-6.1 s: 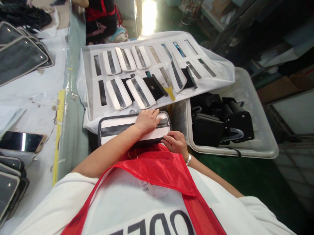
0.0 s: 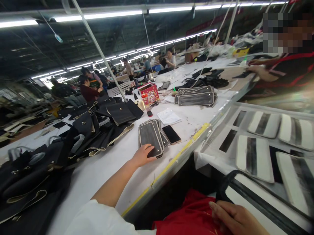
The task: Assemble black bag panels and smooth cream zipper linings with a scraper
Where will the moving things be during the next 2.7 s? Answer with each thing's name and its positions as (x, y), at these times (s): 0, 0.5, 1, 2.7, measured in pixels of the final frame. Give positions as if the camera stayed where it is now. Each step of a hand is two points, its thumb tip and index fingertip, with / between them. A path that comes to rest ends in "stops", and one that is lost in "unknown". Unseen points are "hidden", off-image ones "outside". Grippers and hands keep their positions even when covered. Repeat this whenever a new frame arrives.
black studded base panel with grey backing: (150, 138) (146, 139) (103, 128) (263, 219)
black studded base panel with grey backing: hidden (153, 144) (145, 138) (187, 156)
left hand: (154, 155)/(155, 149) (138, 139)/(140, 144) (76, 131)/(72, 127) (212, 173)/(204, 162)

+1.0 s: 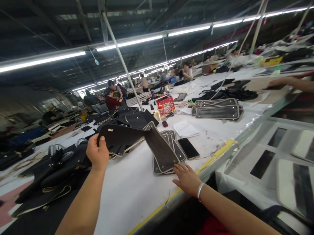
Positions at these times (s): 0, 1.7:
black studded base panel with grey backing: (123, 136) outside
black studded base panel with grey backing: (162, 150) (208, 176)
left hand: (103, 138)/(101, 134) (242, 203)/(230, 188)

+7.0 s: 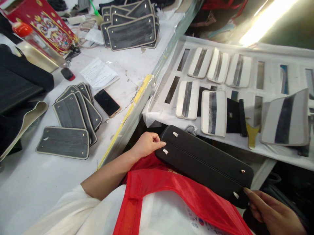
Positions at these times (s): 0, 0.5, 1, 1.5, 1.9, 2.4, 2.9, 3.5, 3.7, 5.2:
right hand: (243, 187)/(248, 205) (244, 189)/(250, 206) (243, 190)/(248, 206) (245, 188)/(249, 207) (243, 188)/(250, 207) (246, 188)/(250, 204) (245, 188)/(253, 205) (243, 189)/(250, 208) (245, 190)/(250, 207) (227, 151)/(226, 147)

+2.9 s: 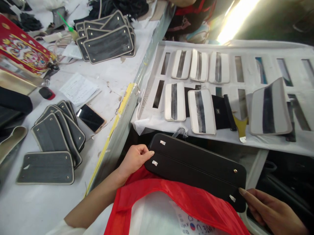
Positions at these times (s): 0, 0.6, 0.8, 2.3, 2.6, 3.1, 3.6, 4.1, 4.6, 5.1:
black studded base panel with grey backing: (195, 171) (193, 173) (193, 173) (192, 166) (188, 160) (185, 158) (182, 165) (181, 168) (186, 170) (191, 167)
left hand: (154, 151)/(147, 157) (154, 155)/(145, 161) (154, 155)/(145, 161) (153, 150)/(147, 159) (152, 149)/(146, 158) (151, 148)/(145, 157) (140, 150)/(141, 163) (148, 161)/(142, 164) (147, 159)/(144, 160) (178, 148)/(180, 137)
right hand: (238, 189)/(248, 206) (236, 190)/(246, 210) (238, 191)/(245, 210) (212, 154)/(212, 149) (159, 134)/(160, 133) (158, 134)/(160, 135) (157, 136)/(161, 137) (156, 137)/(160, 138) (156, 136)/(160, 138) (211, 159)/(211, 149)

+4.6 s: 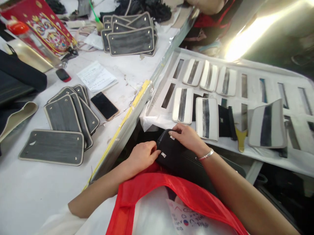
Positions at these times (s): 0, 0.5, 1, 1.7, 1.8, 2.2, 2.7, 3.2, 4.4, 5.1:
black studded base panel with grey backing: (198, 164) (201, 163) (203, 164) (204, 169) (204, 168) (210, 170) (211, 170) (209, 170) (207, 172) (204, 175)
left hand: (160, 151)/(156, 151) (191, 144)/(192, 136) (197, 147)/(198, 144) (240, 174)/(235, 164) (248, 176)/(240, 167) (251, 176)/(243, 171) (256, 177)/(244, 174) (254, 178)/(244, 176) (238, 206)/(247, 205) (230, 213)/(245, 218)
right hand: (170, 132)/(173, 134) (220, 159)/(220, 151) (212, 157)/(210, 150) (256, 185)/(253, 187) (257, 184)/(253, 189) (256, 183)/(256, 196) (252, 181)/(253, 192) (249, 202)/(250, 217) (252, 211)/(245, 221) (254, 218)/(245, 224)

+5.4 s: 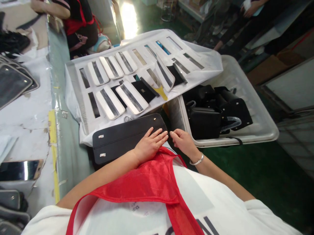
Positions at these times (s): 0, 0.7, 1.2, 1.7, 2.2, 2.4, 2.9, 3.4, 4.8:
black studded base panel with grey backing: (130, 138) (130, 138) (131, 139) (131, 136) (126, 137) (126, 137) (127, 135) (122, 136) (128, 138)
left hand: (160, 146)/(168, 138) (134, 155)/(138, 149) (116, 134)/(112, 125) (121, 137)/(111, 125) (84, 147)/(88, 150) (94, 145)/(90, 148) (98, 142)/(90, 152) (92, 143)/(85, 154) (98, 145)/(93, 154)
right hand: (171, 133)/(172, 137) (154, 148)/(146, 146) (136, 127)/(135, 117) (134, 136)/(130, 122) (127, 139)/(122, 126) (125, 138)/(122, 125) (106, 141)/(104, 127) (101, 149)/(95, 139) (162, 121)/(160, 116)

